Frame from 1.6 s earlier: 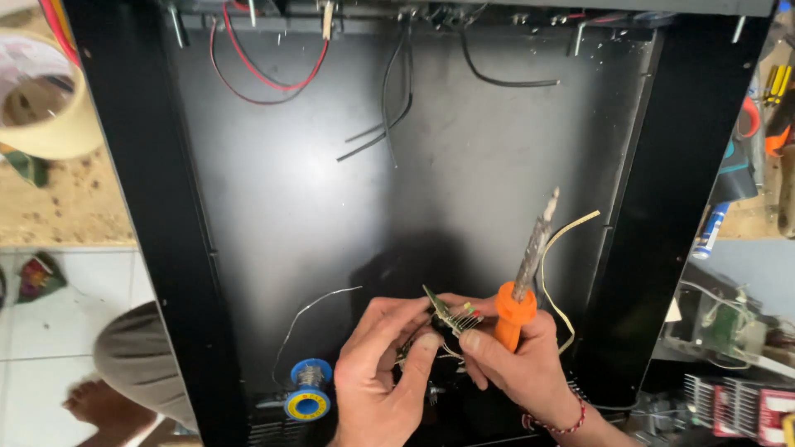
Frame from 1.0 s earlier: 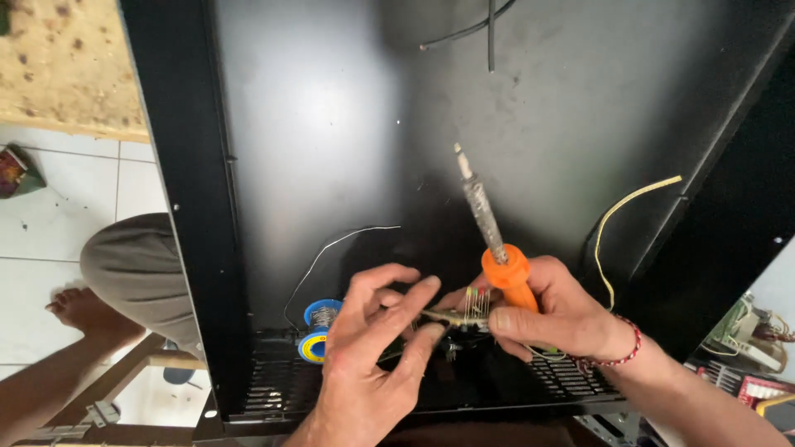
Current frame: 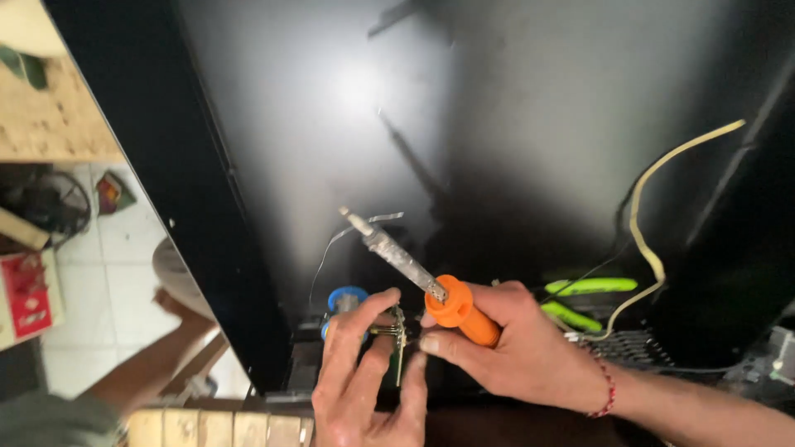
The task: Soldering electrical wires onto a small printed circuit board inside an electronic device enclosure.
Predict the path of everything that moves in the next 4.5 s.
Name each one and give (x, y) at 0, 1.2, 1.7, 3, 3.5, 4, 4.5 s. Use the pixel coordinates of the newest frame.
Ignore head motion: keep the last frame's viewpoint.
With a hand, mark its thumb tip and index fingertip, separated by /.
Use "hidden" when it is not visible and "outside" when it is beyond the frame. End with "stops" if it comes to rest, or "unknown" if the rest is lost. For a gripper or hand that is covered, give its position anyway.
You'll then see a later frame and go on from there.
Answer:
orange-handled soldering iron: (440, 294) (442, 373) (435, 363) (566, 340) (592, 364) (612, 367) (621, 367)
square green circuit board with LEDs: (399, 345) (422, 428) (419, 424) (447, 411) (451, 427) (474, 420) (483, 415)
left hand: (418, 343)/(409, 341) outside/(393, 445) outside/(397, 436) (475, 434)/(436, 402) outside/(467, 358) outside/(499, 382) outside/(504, 355)
right hand: (425, 336)/(432, 331) (439, 396)/(481, 399) (434, 389)/(471, 390) (605, 375)/(573, 292) (635, 384)/(613, 321) (647, 386)/(631, 325) (644, 380)/(634, 322)

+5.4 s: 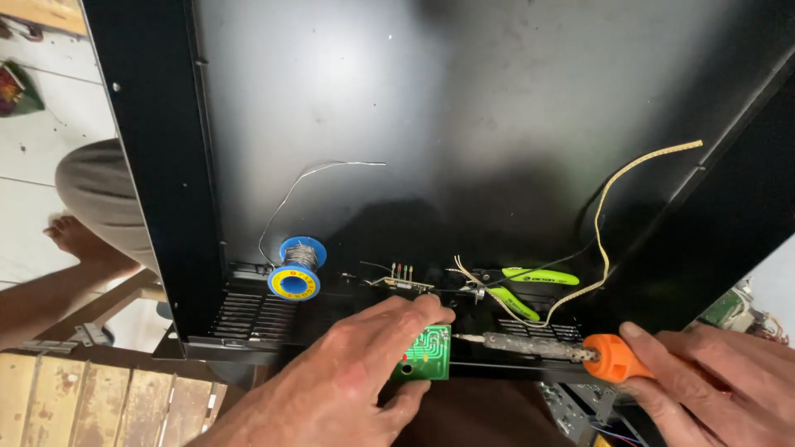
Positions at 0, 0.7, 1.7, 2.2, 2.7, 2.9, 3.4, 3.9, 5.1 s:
orange-handled soldering iron: (594, 356) (585, 352) (578, 350) (576, 350) (574, 350) (575, 351) (578, 353) (579, 352) (492, 271)
left hand: (422, 381)/(451, 317) (411, 378)/(446, 313) (405, 379)/(435, 304) (405, 377)/(436, 302) (402, 377)/(435, 304) (404, 379)/(436, 305) (408, 377)/(437, 323) (407, 377)/(437, 321) (422, 379)/(446, 303)
right hand: (621, 379)/(626, 324) (615, 367)/(620, 320) (613, 369)/(614, 322) (608, 366)/(611, 322) (606, 368)/(608, 322) (606, 371)/(608, 323) (611, 374)/(613, 327) (613, 368)/(615, 326) (471, 321)/(456, 293)

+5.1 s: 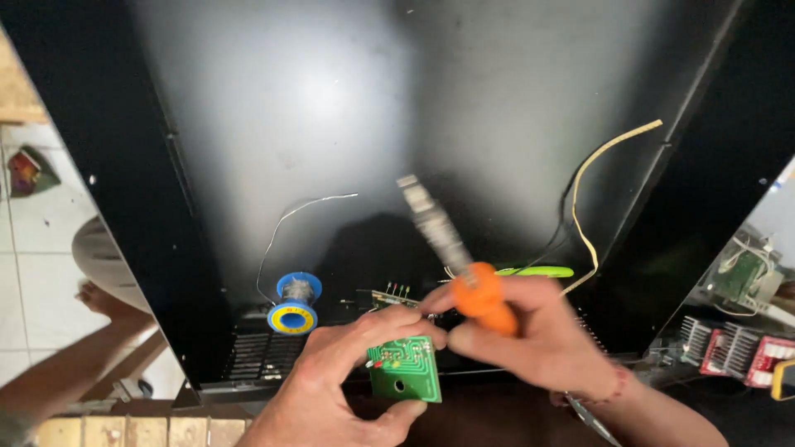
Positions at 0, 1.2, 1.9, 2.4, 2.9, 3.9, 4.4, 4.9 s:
orange-handled soldering iron: (470, 278) (502, 281) (541, 335) stops
square green circuit board with LEDs: (405, 369) (402, 365) (385, 354) (392, 352) stops
small LED circuit board with wires: (395, 298) (429, 300) (422, 288) stops
left hand: (414, 394)/(423, 318) (424, 398)/(412, 312) (378, 386)/(398, 315) stops
right hand: (456, 331)/(438, 305) (455, 325)/(458, 311) (570, 343)/(560, 300) (567, 341)/(555, 300) stops

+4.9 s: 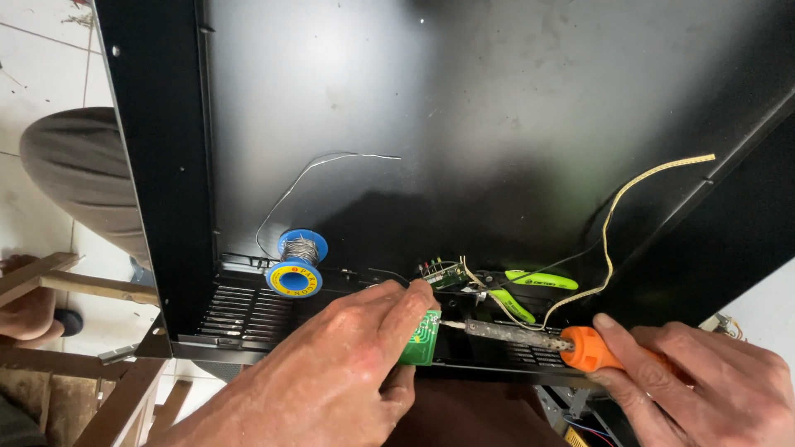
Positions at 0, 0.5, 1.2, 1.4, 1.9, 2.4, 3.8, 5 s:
orange-handled soldering iron: (571, 345) (580, 351) (572, 347) (572, 347) (564, 349) (588, 348) (566, 347) (567, 351)
left hand: (395, 372)/(432, 304) (398, 372)/(435, 297) (396, 370)/(434, 303) (396, 362)/(434, 290) (375, 347)/(426, 283) (401, 358)/(434, 295) (398, 358)/(439, 291) (403, 354)/(441, 303)
right hand: (594, 355)/(601, 317) (608, 369)/(613, 324) (593, 359)/(601, 321) (596, 359)/(603, 320) (595, 370)/(604, 329) (618, 367)/(628, 320) (590, 358)/(599, 322) (591, 358)/(601, 323)

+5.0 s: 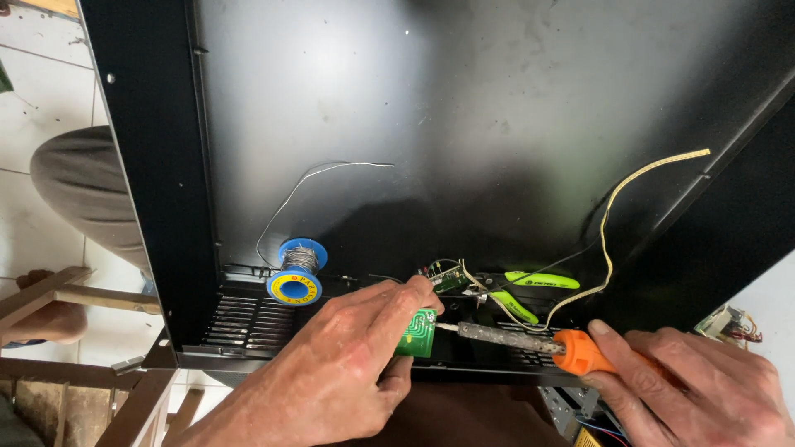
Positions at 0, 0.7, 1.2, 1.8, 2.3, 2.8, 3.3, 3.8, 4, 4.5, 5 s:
orange-handled soldering iron: (564, 349) (564, 349) (566, 350) (608, 330) (495, 254) (499, 257) (509, 263) (506, 268) (522, 263) (527, 263) (528, 252)
square green circuit board with LEDs: (415, 333) (417, 333) (417, 333) (418, 333) (430, 347) (422, 335) (439, 318) (460, 315) (461, 314) (464, 319) (458, 313)
left hand: (400, 356)/(435, 304) (401, 356)/(436, 296) (399, 355)/(437, 297) (409, 360)/(439, 302) (425, 369)/(454, 304) (428, 371)/(446, 281) (441, 357)/(452, 256) (466, 354)/(456, 260) (466, 352)/(452, 261) (462, 358)/(451, 266) (458, 349)/(447, 260)
right hand: (588, 355)/(597, 320) (589, 355)/(599, 321) (592, 359)/(602, 324) (616, 347)/(626, 305) (471, 305)/(455, 273) (463, 315)/(464, 289) (473, 312)/(480, 303) (468, 308)/(480, 296) (478, 302)/(492, 293) (484, 299)/(499, 293) (482, 294)/(496, 288)

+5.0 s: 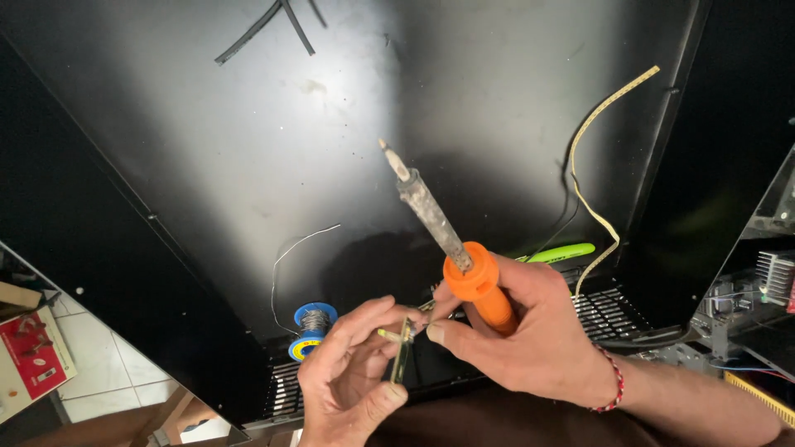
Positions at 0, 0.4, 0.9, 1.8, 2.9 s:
orange-handled soldering iron: (465, 263) (473, 263) (477, 270) (510, 249) (530, 219)
square green circuit board with LEDs: (401, 350) (371, 343) (360, 352) (278, 390) (371, 317)
left hand: (397, 389)/(388, 300) (377, 352)/(376, 295) (401, 341)/(385, 295) (321, 335)/(278, 318) (422, 324)/(397, 284)
right hand: (433, 319)/(441, 310) (429, 333)/(437, 315) (429, 341)/(437, 324) (448, 315)/(457, 296) (469, 316)/(475, 289)

